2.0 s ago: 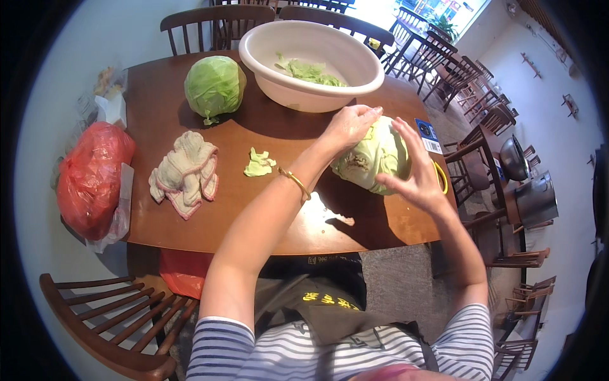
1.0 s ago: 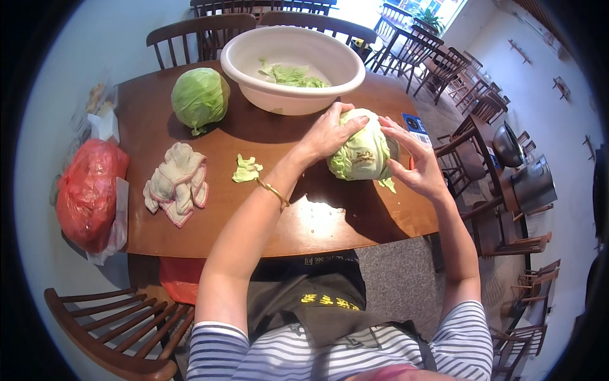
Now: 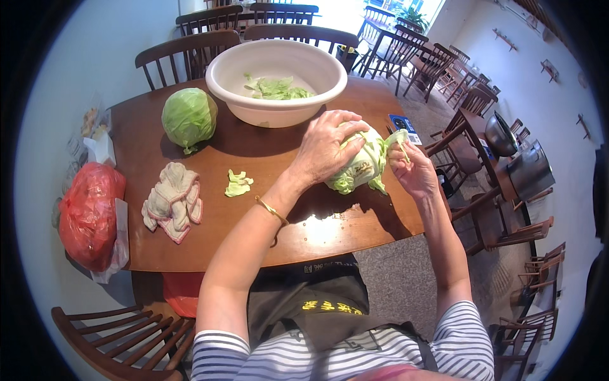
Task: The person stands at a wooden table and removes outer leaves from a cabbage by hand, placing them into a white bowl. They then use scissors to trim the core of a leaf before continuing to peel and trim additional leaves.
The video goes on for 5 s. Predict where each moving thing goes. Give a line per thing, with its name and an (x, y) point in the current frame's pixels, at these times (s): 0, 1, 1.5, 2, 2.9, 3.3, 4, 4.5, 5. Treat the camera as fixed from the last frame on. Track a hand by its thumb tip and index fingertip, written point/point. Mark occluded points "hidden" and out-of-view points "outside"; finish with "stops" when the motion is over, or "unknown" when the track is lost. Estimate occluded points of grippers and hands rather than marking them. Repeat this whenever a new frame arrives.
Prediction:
pale peeled cabbage head: (357, 159) (355, 158) (355, 158) (356, 161) (354, 161) (354, 158) (354, 158) (350, 153) (339, 155)
handful of torn cabbage leaf bits: (399, 143) (397, 146) (391, 155) (395, 165) (411, 156) (390, 183) (390, 173) (400, 166) (379, 148)
right hand: (406, 147)/(399, 135) (384, 145)/(386, 146) (403, 152)/(402, 145) (397, 165)/(393, 163) (412, 156)/(410, 149) (386, 161)/(388, 164) (381, 168)/(383, 168) (396, 148)/(397, 145) (375, 147)/(376, 135)

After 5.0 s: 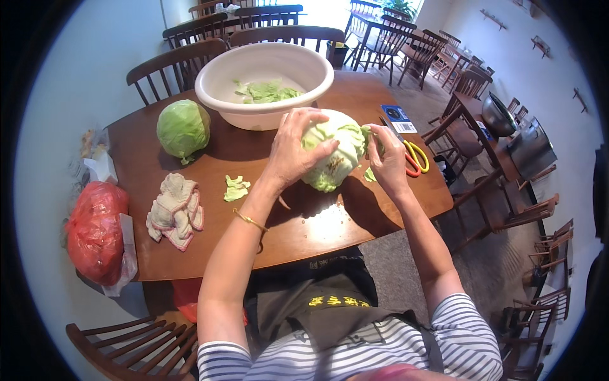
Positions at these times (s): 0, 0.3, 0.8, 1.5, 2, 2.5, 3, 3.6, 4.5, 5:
pale peeled cabbage head: (331, 150) (318, 155) (315, 156) (308, 160) (314, 156) (308, 161) (301, 166) (295, 163) (301, 167) (301, 167)
handful of torn cabbage leaf bits: (371, 139) (359, 138) (339, 52) hidden hidden hidden hidden hidden hidden hidden
torn cabbage leaf piece: hidden hidden hidden hidden hidden (313, 108) (313, 61) hidden hidden hidden
left hand: (335, 143)/(323, 117) (316, 150)/(305, 116) (303, 141)/(298, 113) (278, 139)/(275, 104) (295, 135)/(301, 116) (295, 131)/(300, 123) (297, 134)/(302, 121) (289, 140)/(295, 117) (302, 140)/(303, 127) (247, 119)/(265, 105)
right hand: (368, 139)/(367, 127) (360, 137)/(354, 133) (337, 43)/(333, 34) (298, 145)/(293, 134) (301, 130)/(299, 124) (312, 99)/(307, 101) (321, 59)/(317, 54) (306, 153)/(301, 130) (325, 144)/(324, 140) (292, 76)/(291, 63)

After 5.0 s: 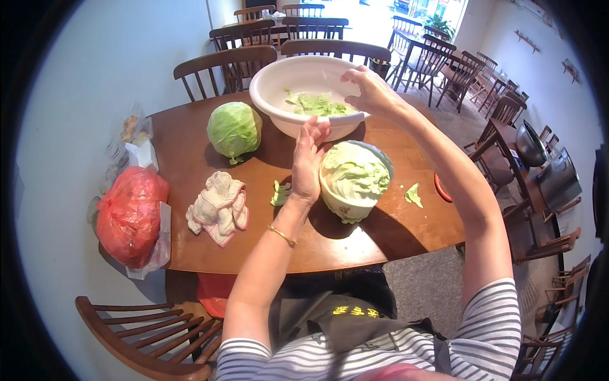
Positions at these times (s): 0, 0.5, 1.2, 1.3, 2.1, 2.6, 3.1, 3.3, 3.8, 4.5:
large cabbage leaf: hidden hidden hidden hidden hidden (383, 131) (409, 104) (377, 98) (346, 134) (392, 192)
left hand: (303, 130)/(319, 118) (305, 134)/(323, 116) (324, 135)/(353, 134) (336, 141)/(352, 133) (355, 158)/(344, 122) (353, 162)/(335, 116) (335, 150)/(336, 125) (363, 134)/(349, 94) (329, 129)/(318, 105) (363, 182)/(363, 170)
right hand: (346, 93)/(346, 81) (350, 179)/(348, 165) (353, 136)/(357, 133) (365, 125)/(367, 124) (381, 187)/(367, 139) (410, 122)/(399, 106) (409, 117)/(406, 109) (383, 114)/(377, 104) (370, 106)/(369, 96) (434, 159)/(430, 154)

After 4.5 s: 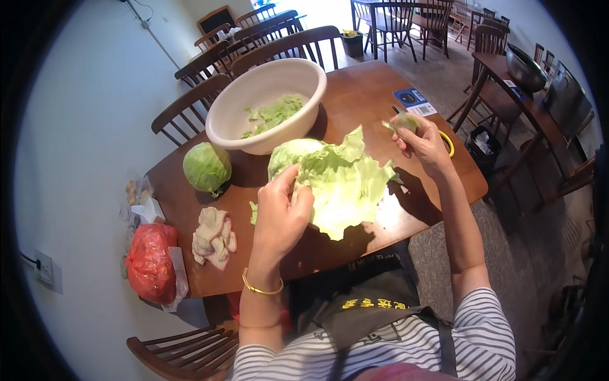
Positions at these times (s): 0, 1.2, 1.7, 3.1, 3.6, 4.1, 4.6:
large cabbage leaf: (343, 186) (384, 191) (380, 199) (386, 213) (387, 211) (387, 207) (384, 184)
bunch of green leaf shreds: (402, 124) (416, 167) (409, 165) (398, 168) (411, 142) (401, 178) (421, 190)
left hand: (303, 188)/(306, 174) (355, 189)/(363, 180) (361, 200)/(371, 191) (377, 205)/(374, 207) (373, 190)/(369, 191) (371, 192)/(368, 190) (356, 165)/(354, 156)
right hand: (396, 128)/(391, 124) (409, 180)/(407, 172) (399, 178)/(396, 169) (389, 173)/(387, 169) (398, 152)/(400, 150) (391, 187)/(391, 181) (403, 172)/(401, 172)

